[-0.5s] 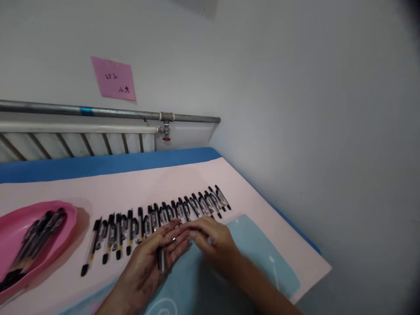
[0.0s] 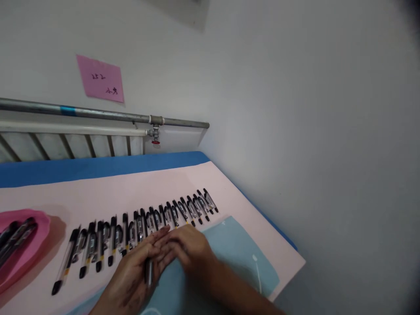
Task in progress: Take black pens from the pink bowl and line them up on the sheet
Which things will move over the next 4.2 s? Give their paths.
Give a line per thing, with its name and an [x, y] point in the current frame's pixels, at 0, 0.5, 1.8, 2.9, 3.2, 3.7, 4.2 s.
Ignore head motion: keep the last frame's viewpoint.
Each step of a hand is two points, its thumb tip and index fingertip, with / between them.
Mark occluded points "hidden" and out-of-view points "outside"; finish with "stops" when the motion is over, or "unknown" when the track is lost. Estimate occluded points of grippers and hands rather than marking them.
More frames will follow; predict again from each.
black and clear pen cap: [149, 272] [147, 269] [219, 194] hidden hidden hidden hidden
black gel pen: hidden hidden hidden hidden outside [135, 223] [132, 239]
black and clear pen cap: hidden hidden hidden hidden hidden [119, 203] [52, 216]
left hand: [162, 250]/[165, 228] [157, 243]/[162, 229] [146, 227]/[148, 220] outside [9, 241]/[1, 248] [132, 219]/[133, 218] [59, 210]/[58, 206]
right hand: [175, 240]/[168, 238] [221, 204]/[220, 207] [220, 194]/[220, 195] [141, 227]/[137, 235] [138, 234]/[135, 240] [134, 232]/[135, 242] [136, 242]/[134, 252]

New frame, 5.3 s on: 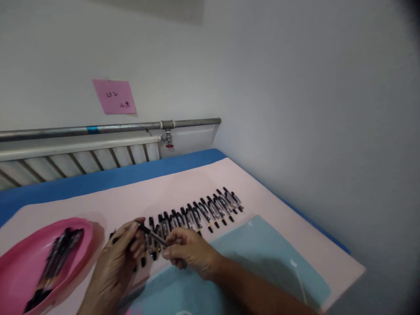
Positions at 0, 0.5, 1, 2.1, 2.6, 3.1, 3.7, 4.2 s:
black gel pen: [161, 242] [158, 240] [157, 237] [167, 238] [245, 191] [239, 200] [243, 198] [243, 198]
black and clear pen cap: [117, 240] [115, 239] [114, 239] [119, 240] hidden hidden [156, 248] [151, 245]
thin black ink refill: hidden hidden hidden hidden hidden hidden [203, 247] [242, 192]
right hand: [164, 252]/[167, 247] [167, 238]/[164, 249] [166, 242]/[169, 241] [177, 240]/[178, 241] [248, 193]/[244, 193] [247, 197]/[243, 198] [216, 247]/[207, 242] [248, 195]/[244, 195]

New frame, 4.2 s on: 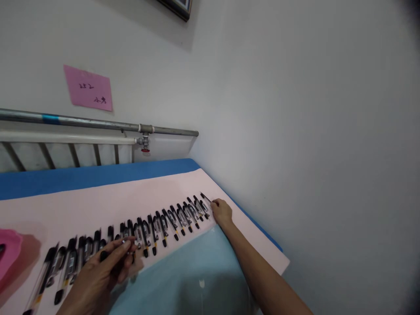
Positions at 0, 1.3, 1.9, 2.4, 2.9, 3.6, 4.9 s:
black and clear pen cap: [105, 255] [117, 259] [129, 266] [124, 263] [125, 262] [205, 207] [211, 204]
left hand: [133, 244]/[132, 242] [144, 252]/[140, 247] [158, 255]/[152, 264] [149, 247]/[151, 249] [139, 249]/[144, 243] [139, 244]/[147, 236] [144, 242]/[148, 240]
right hand: [214, 203]/[211, 203] [218, 202]/[213, 200] [159, 271]/[155, 265] [210, 210]/[207, 212] [216, 207]/[211, 208] [204, 208]/[201, 205] [217, 203]/[211, 201]

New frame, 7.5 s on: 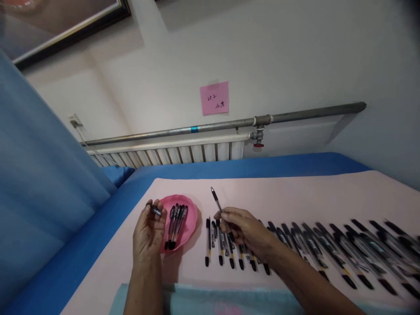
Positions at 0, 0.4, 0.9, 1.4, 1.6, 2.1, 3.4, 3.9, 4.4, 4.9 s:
black gel pen: [221, 212] [222, 211] [216, 218] [212, 233] [211, 234] [210, 232] [211, 224] [237, 199] [224, 202] [223, 201]
black and clear pen cap: [155, 209] [154, 210] hidden hidden hidden hidden [187, 226] [161, 223] [187, 226] [192, 228]
thin black ink refill: hidden hidden hidden hidden hidden hidden hidden [174, 214] [201, 220] [203, 217]
left hand: [152, 207]/[152, 202] [151, 206]/[151, 203] [191, 206]/[194, 203] [196, 206]/[201, 204] [195, 206]/[197, 207] [191, 205]/[193, 206] [190, 206]/[191, 206] [160, 206]/[158, 208] [193, 207]/[190, 208] [199, 208]/[196, 208]
right hand: [222, 215]/[215, 218] [223, 215]/[219, 219] [219, 223]/[212, 228] [216, 237]/[208, 246] [212, 240]/[213, 245] [209, 231]/[206, 236] [214, 229]/[217, 237] [237, 203]/[235, 206] [225, 202]/[224, 198] [209, 226]/[206, 228]

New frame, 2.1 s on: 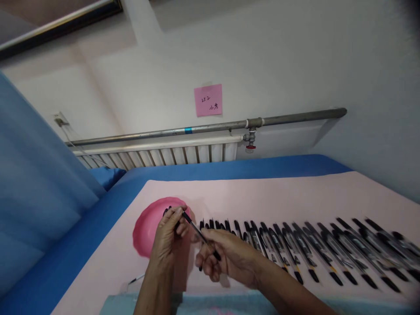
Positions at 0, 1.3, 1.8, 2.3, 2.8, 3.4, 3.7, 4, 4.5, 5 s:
black gel pen: [202, 235] [203, 227] [230, 200] [218, 204] [215, 202] stops
black and clear pen cap: hidden [179, 229] [152, 227] [180, 229] [185, 231] [194, 233] [196, 233] [197, 234] [196, 234] [194, 225]
thin black ink refill: hidden hidden [166, 218] [194, 221] [197, 218] [223, 196] [219, 198] stops
small metal pen tip: hidden hidden [145, 209] hidden hidden hidden hidden [200, 214] [225, 213] [224, 214]
left hand: [184, 208]/[185, 208] [183, 209]/[183, 208] [151, 209]/[149, 211] [185, 209]/[183, 211] [191, 211]/[189, 210] [198, 210]/[202, 219] [200, 213]/[203, 217] [202, 213]/[203, 213] [195, 211]/[200, 211] [194, 211]/[191, 204]
right hand: [201, 235]/[199, 239] [207, 232]/[209, 240] [230, 205]/[228, 207] [218, 203]/[218, 199] [202, 228]/[199, 231] [223, 202]/[223, 199] [219, 201]/[216, 203] [202, 223]/[194, 223] [228, 210]/[223, 210] [207, 219]/[202, 219]

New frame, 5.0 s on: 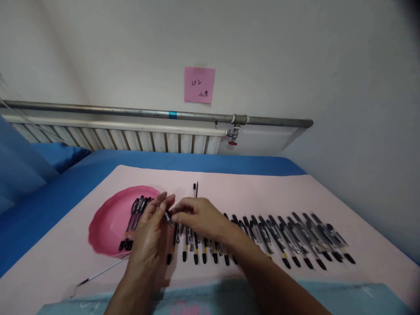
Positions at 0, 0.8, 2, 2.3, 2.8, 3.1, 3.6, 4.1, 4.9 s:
black and clear pen cap: [168, 218] [204, 192] [198, 196] stops
black gel pen: hidden hidden [164, 200] [165, 211] [164, 222] [166, 218] [162, 222] [162, 219] [161, 218]
black and clear pen cap: hidden hidden [159, 180] [150, 192] [106, 202] [128, 218] stops
left hand: [169, 203]/[167, 195] [143, 198]/[143, 194] [163, 200]/[164, 199] [142, 191]/[150, 189] [111, 197]/[108, 194] [135, 195]/[136, 199] [141, 196]/[145, 194] [139, 195]/[142, 191] [139, 195]/[142, 191]
right hand: [182, 211]/[178, 212] [202, 195]/[203, 192] [170, 210]/[166, 209] [171, 219]/[169, 224] [172, 230]/[166, 230] [171, 223]/[166, 226] [165, 229]/[165, 226] [164, 216]/[162, 227] [164, 215]/[165, 225]

